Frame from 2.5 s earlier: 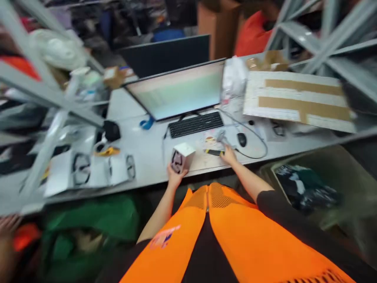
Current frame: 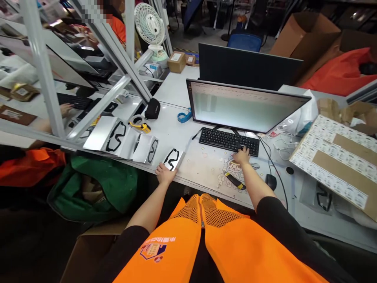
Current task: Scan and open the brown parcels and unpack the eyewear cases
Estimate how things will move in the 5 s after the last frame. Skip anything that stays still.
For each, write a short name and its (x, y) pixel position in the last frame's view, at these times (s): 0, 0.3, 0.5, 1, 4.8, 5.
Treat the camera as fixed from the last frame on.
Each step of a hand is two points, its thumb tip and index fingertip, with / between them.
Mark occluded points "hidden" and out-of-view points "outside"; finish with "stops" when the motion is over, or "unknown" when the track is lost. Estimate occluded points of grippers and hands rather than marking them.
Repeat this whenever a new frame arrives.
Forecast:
silver eyewear box with goggles print: (173, 160) (159, 156) (129, 155) (84, 146) hidden hidden
silver eyewear box with plain side: hidden hidden hidden hidden (141, 277) (135, 269)
left hand: (176, 169)/(161, 164) (176, 165)/(162, 160) (165, 168)/(161, 161) (100, 154)/(105, 155) unknown
right hand: (233, 154)/(237, 150) (202, 160)/(197, 155) outside (82, 178)/(69, 165) (135, 270)/(142, 257) (131, 265)/(139, 253)

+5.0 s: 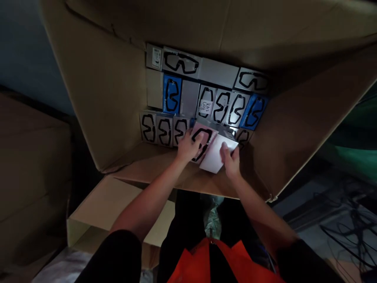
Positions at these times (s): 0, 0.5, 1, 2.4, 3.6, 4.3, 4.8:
silver eyewear box with goggles print: (201, 142) (216, 145) (210, 138) (188, 143) (197, 139) stops
silver eyewear box with plain side: (218, 153) (233, 157) (245, 145) (249, 143) (249, 143) (244, 146) (245, 145)
silver eyewear box with goggles print: (226, 142) (226, 142) (226, 142) (211, 141) stops
left hand: (201, 133)/(195, 130) (214, 140)/(203, 133) (215, 139)/(214, 134) (182, 135)/(190, 125) (195, 141)/(194, 123) (223, 149)/(228, 134) (224, 149)/(229, 134)
right hand: (223, 145)/(226, 142) (238, 147)/(238, 144) (242, 146)/(247, 146) (215, 138)/(212, 129) (225, 139)/(231, 126) (239, 140)/(242, 134) (239, 142)/(242, 130)

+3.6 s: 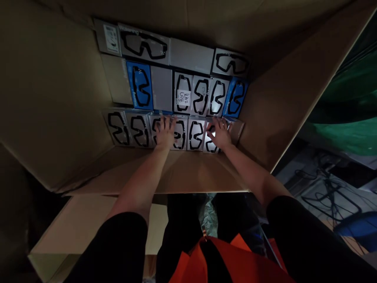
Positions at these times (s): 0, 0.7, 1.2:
left hand: (177, 136)/(173, 117) (208, 141)/(212, 124) (210, 141)/(213, 124)
right hand: (209, 130)/(214, 116) (224, 129)/(226, 123) (225, 132)/(226, 119)

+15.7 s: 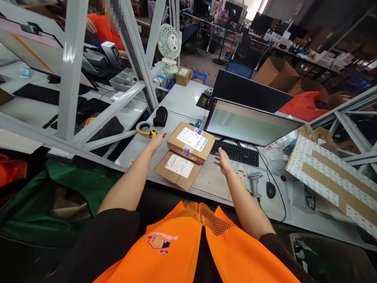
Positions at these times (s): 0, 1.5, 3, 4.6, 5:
grey barcode scanner: (254, 182) (258, 184) (293, 176) stops
yellow and black utility knife: hidden hidden (240, 187) (247, 180) (252, 190)
small brown parcel with printed tape: hidden (221, 170) (224, 171) (220, 185) (221, 183)
right hand: (216, 146)/(213, 147) (251, 191)/(248, 188) (245, 163)/(245, 159) (241, 176)/(243, 179) (247, 185)/(250, 190)

